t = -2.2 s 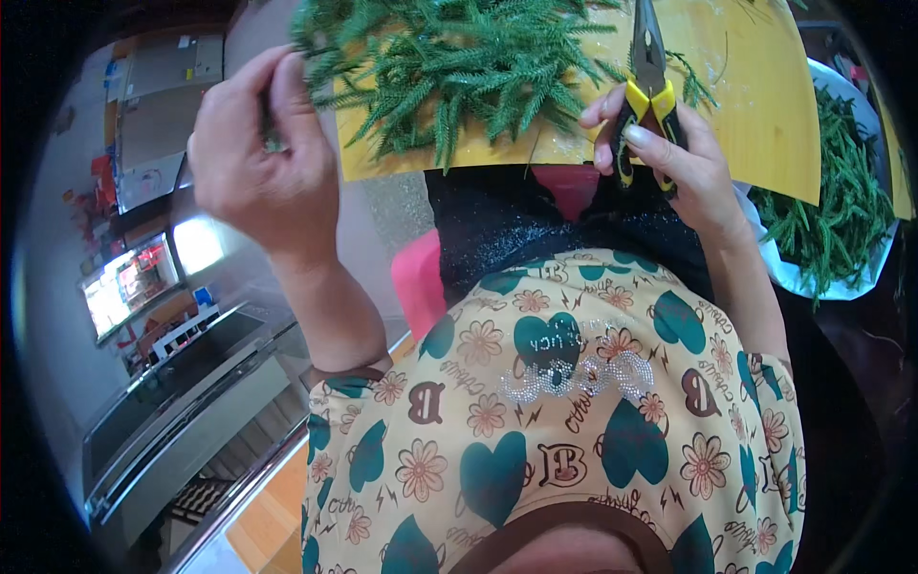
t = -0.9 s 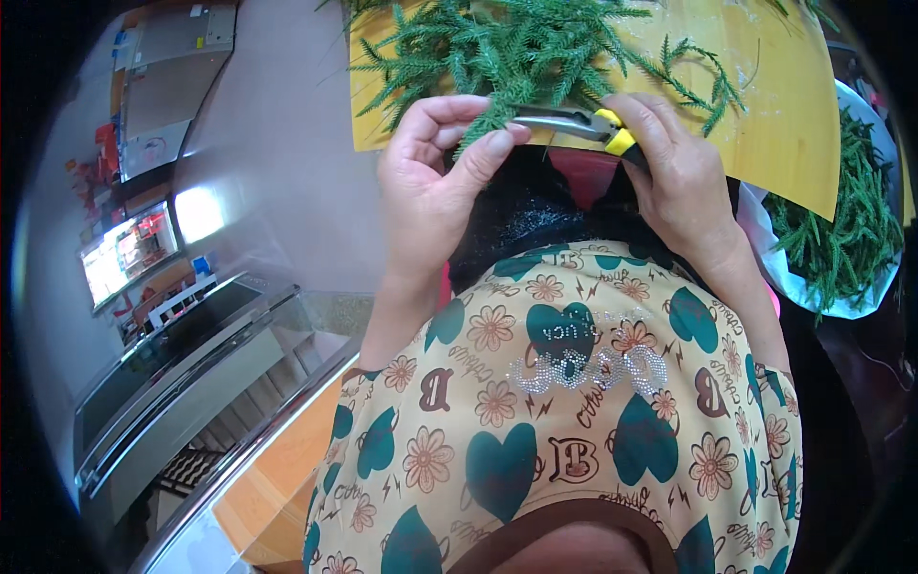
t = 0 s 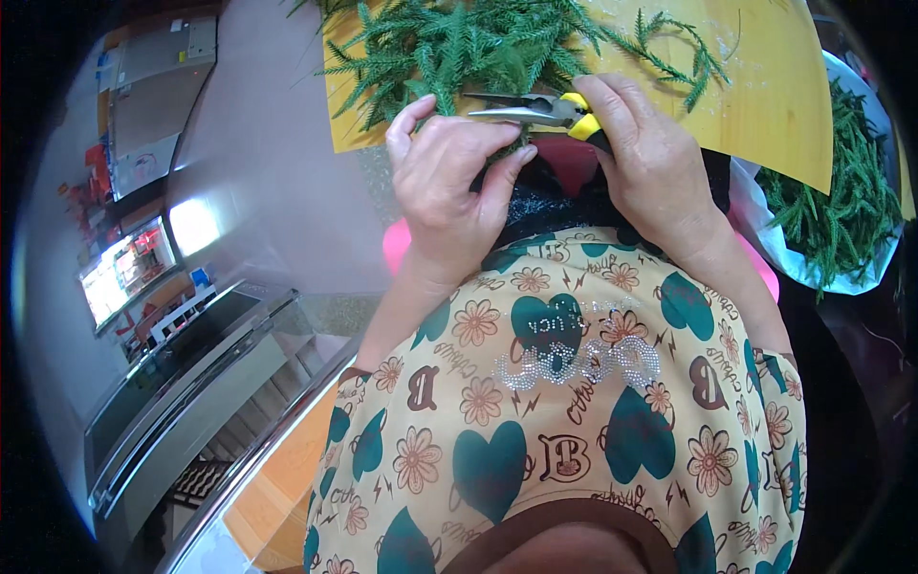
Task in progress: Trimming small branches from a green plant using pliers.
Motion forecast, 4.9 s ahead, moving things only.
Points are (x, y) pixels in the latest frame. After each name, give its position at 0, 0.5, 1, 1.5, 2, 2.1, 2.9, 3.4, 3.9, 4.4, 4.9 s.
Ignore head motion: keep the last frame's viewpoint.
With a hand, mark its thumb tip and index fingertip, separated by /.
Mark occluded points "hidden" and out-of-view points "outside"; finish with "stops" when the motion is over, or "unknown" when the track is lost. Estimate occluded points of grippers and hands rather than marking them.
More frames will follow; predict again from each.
yellow and black long-nose pliers: (575, 116) (566, 123) (565, 125) (573, 127) (592, 112) (627, 89) (784, 36) (787, 48) (785, 37) (652, 72) (638, 80)
green conifer sprig: (516, 131) (527, 142) (529, 151) (529, 152) (545, 156) (542, 147) (667, 13) stops
green conifer sprig: hidden hidden hidden hidden hidden hidden hidden hidden outside (519, 7) (484, 19)
left hand: (527, 149)/(512, 134) (535, 155)/(532, 146) (539, 161)/(525, 148) (544, 161)/(528, 143) (533, 154)/(520, 126) (514, 153)/(505, 128) (660, 71)/(679, 53) outside outside (517, 49)/(493, 30) (482, 27)/(436, 11)
right hand: (603, 144)/(581, 81) (606, 144)/(578, 84) (608, 137)/(583, 89) (587, 149)/(581, 99) (587, 129)/(590, 95) (610, 111)/(615, 82) (779, 28)/outside (781, 46)/(745, 20) (766, 38)/outside (640, 96)/(610, 45) (623, 104)/(597, 55)

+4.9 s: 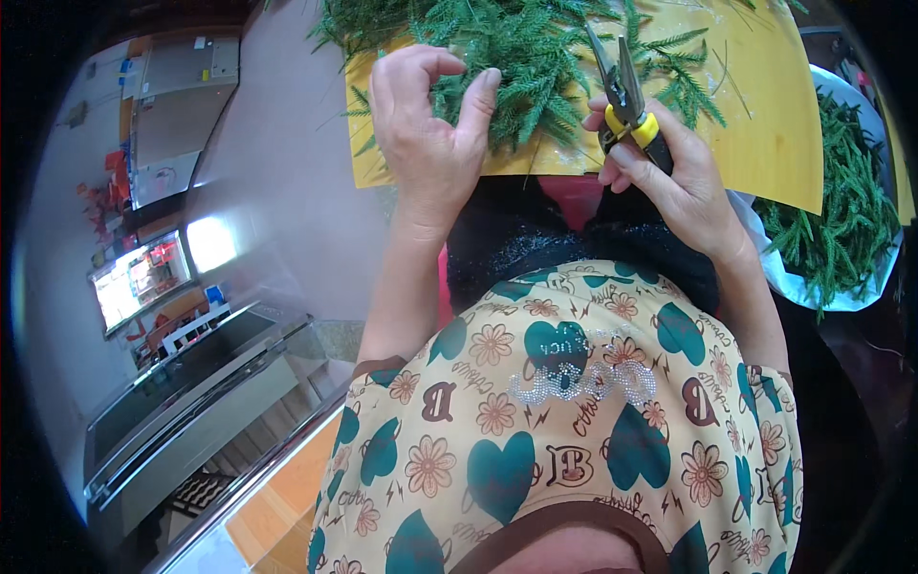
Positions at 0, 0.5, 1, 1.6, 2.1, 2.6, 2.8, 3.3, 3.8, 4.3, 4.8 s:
yellow and black long-nose pliers: (631, 125) (619, 135) (603, 135) (604, 137) (598, 144) (591, 151) (590, 153) (587, 156) (583, 162) (584, 169) (633, 157)
green conifer sprig: (495, 72) (512, 71) (497, 97) (502, 116) (509, 138) (519, 152) (522, 154) (529, 162) (529, 172) (531, 178) (575, 151)
left hand: (493, 79)/(453, 64) (503, 94)/(485, 85) (496, 143)/(482, 122) (518, 152)/(496, 142) (529, 163)/(515, 149) (554, 177)/(545, 160) (559, 178)/(548, 163) (558, 190)/(556, 165) (560, 199)/(552, 172) (565, 206)/(557, 181) (600, 189)/(594, 165)

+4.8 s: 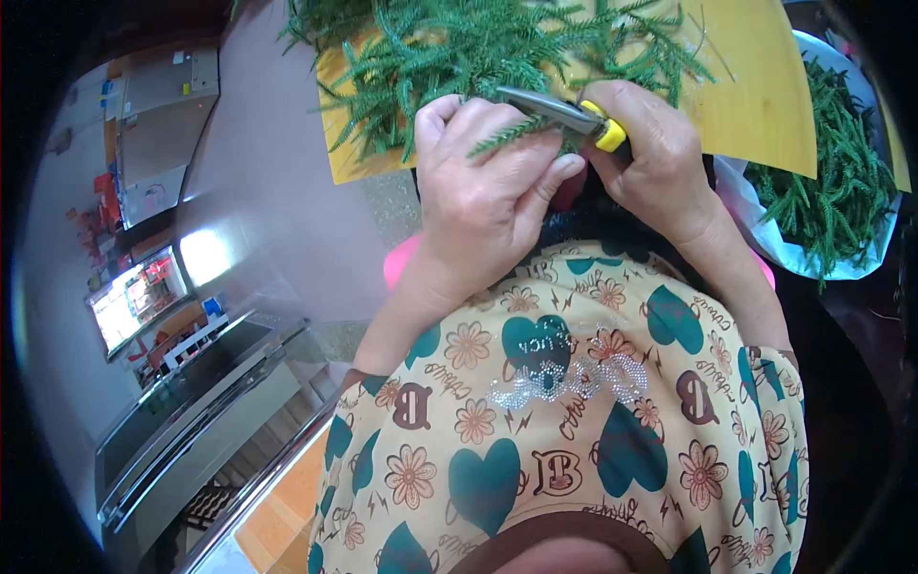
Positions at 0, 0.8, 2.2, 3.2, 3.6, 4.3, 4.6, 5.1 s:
yellow and black long-nose pliers: (602, 128) (732, 28) (651, 57) (624, 82) (617, 88) (605, 97) (590, 124) (583, 116)
green conifer sprig: (534, 126) (632, 16) hidden hidden hidden hidden hidden hidden
green conifer sprig: hidden hidden (478, 22) (575, 110) (539, 107) (475, 83) (455, 91) (447, 97)
left hand: (566, 165)/(555, 139) (611, 42)/(606, 20) (481, 19)/(468, 5) (524, 137)/(531, 120) (529, 156)/(535, 114) (507, 129)/(490, 106) (478, 135)/(465, 116) (479, 127)/(442, 112)
right hand: (584, 135)/(581, 95) (740, 25)/(696, 16) (637, 74)/(590, 51) (612, 108)/(572, 89) (601, 115)/(565, 97) (587, 127)/(554, 97) (575, 151)/(550, 108) (594, 141)/(570, 85)

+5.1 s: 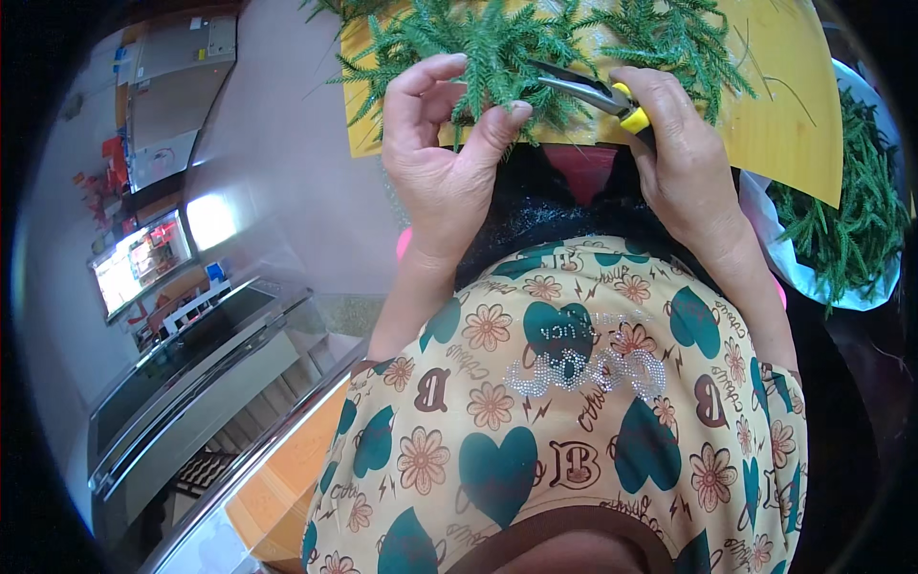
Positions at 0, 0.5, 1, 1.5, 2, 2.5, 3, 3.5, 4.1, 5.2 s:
yellow and black long-nose pliers: (625, 108) (622, 107) (616, 104) (617, 102) (613, 104) (613, 104) (617, 105) (616, 106) (615, 113) (778, 74)
green conifer sprig: (496, 69) (521, 76) (563, 91) (566, 93) (574, 104) (572, 107) (570, 115) (566, 113) (563, 113) (594, 38)
left hand: (527, 104)/(488, 84) (534, 119)/(505, 100) (581, 148)/(558, 120) (566, 143)/(543, 107) (566, 144)/(557, 111) (577, 148)/(563, 111) (574, 145)/(562, 105) (568, 144)/(555, 99) (567, 148)/(551, 99) (600, 66)/(586, 35)
right hand: (632, 134)/(618, 75) (638, 134)/(624, 72) (640, 128)/(627, 68) (638, 119)/(633, 68) (640, 125)/(629, 65) (642, 118)/(627, 70) (638, 118)/(623, 65) (639, 124)/(621, 66) (625, 129)/(625, 86) (775, 83)/(754, 50)

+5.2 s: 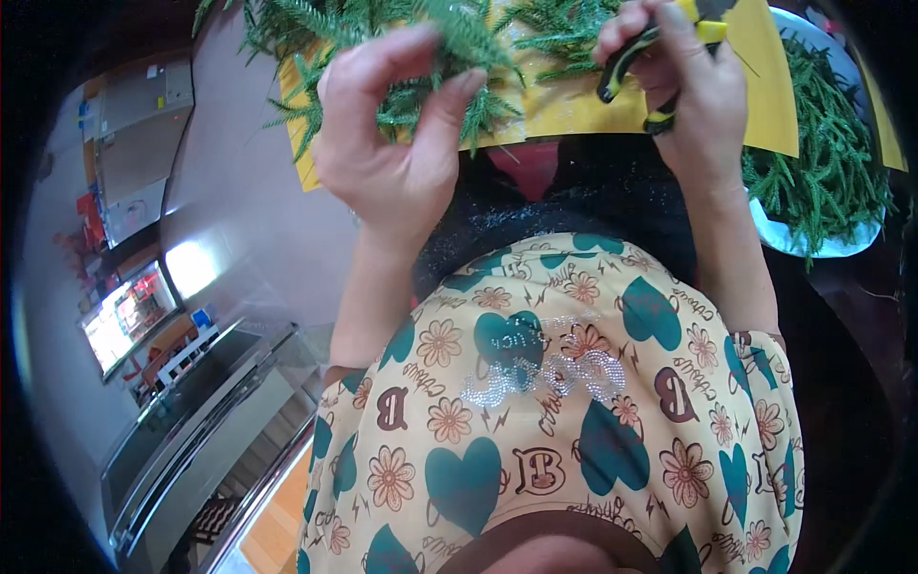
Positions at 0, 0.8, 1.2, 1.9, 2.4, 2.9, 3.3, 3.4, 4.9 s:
yellow and black long-nose pliers: (694, 23) outside (667, 28) (575, 78) (518, 161) (537, 138) (534, 129) (535, 125) (518, 129)
green conifer sprig: hidden (455, 72) (446, 77) (491, 123) (429, 105) (389, 138) (403, 140) (406, 139) (479, 161)
left hand: (483, 67)/(453, 41) (441, 13)/outside (465, 98)/(448, 90) (483, 148)/(484, 137) (456, 129)/(468, 124) (428, 156)/(424, 141) (451, 163)/(428, 161) (452, 163)/(428, 164) (483, 157)/(488, 167)
right hand: (694, 34)/(660, 3) (735, 2)/outside (670, 47)/(585, 7) (559, 103)/(510, 96) (512, 202)/(476, 164) (532, 167)/(495, 119) (552, 151)/(512, 96) (555, 149)/(516, 93) (547, 129)/(521, 88)

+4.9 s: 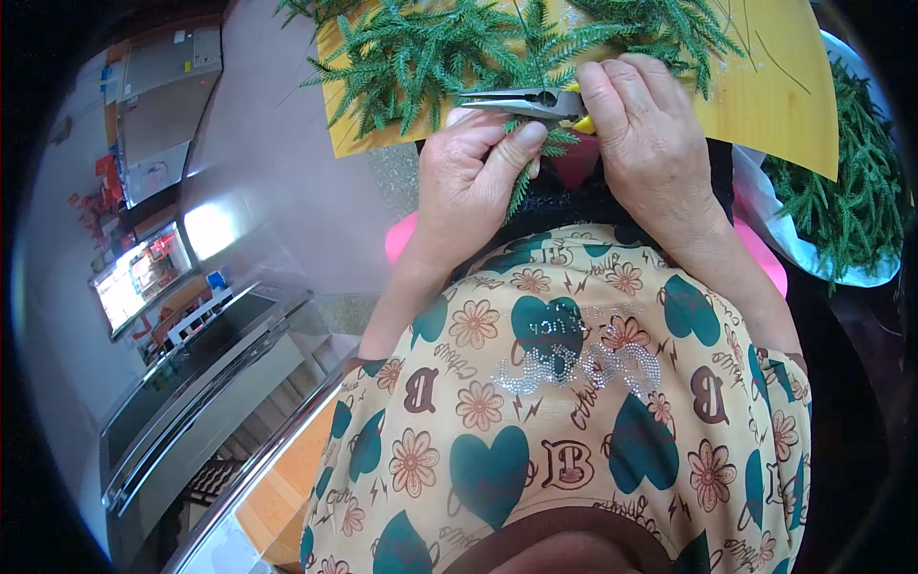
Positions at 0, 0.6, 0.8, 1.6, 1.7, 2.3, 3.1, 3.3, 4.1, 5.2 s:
yellow and black long-nose pliers: (577, 106) (602, 100) (623, 98) (779, 25) (778, 22) (780, 33) (666, 66) (669, 56) (659, 61) (644, 70)
green conifer sprig: (538, 132) (559, 122) (584, 76) outside outside hidden hidden hidden hidden hidden
green conifer sprig: hidden hidden hidden hidden hidden hidden (465, 33) (471, 30) (476, 32) (567, 81)
left hand: (539, 130)/(541, 141) (562, 125)/(555, 141) (577, 118)/(568, 123) outside outside (433, 65)/(428, 50) outside/(429, 1) outside outside/(445, 1) (569, 132)/(546, 111)
right hand: (604, 111)/(585, 65) (615, 107)/(596, 66) (611, 100)/(607, 69) (785, 21)/outside (791, 31)/outside (792, 46)/outside (672, 68)/(595, 72) (673, 65)/(602, 66) (659, 71)/(596, 72) (627, 85)/(588, 84)

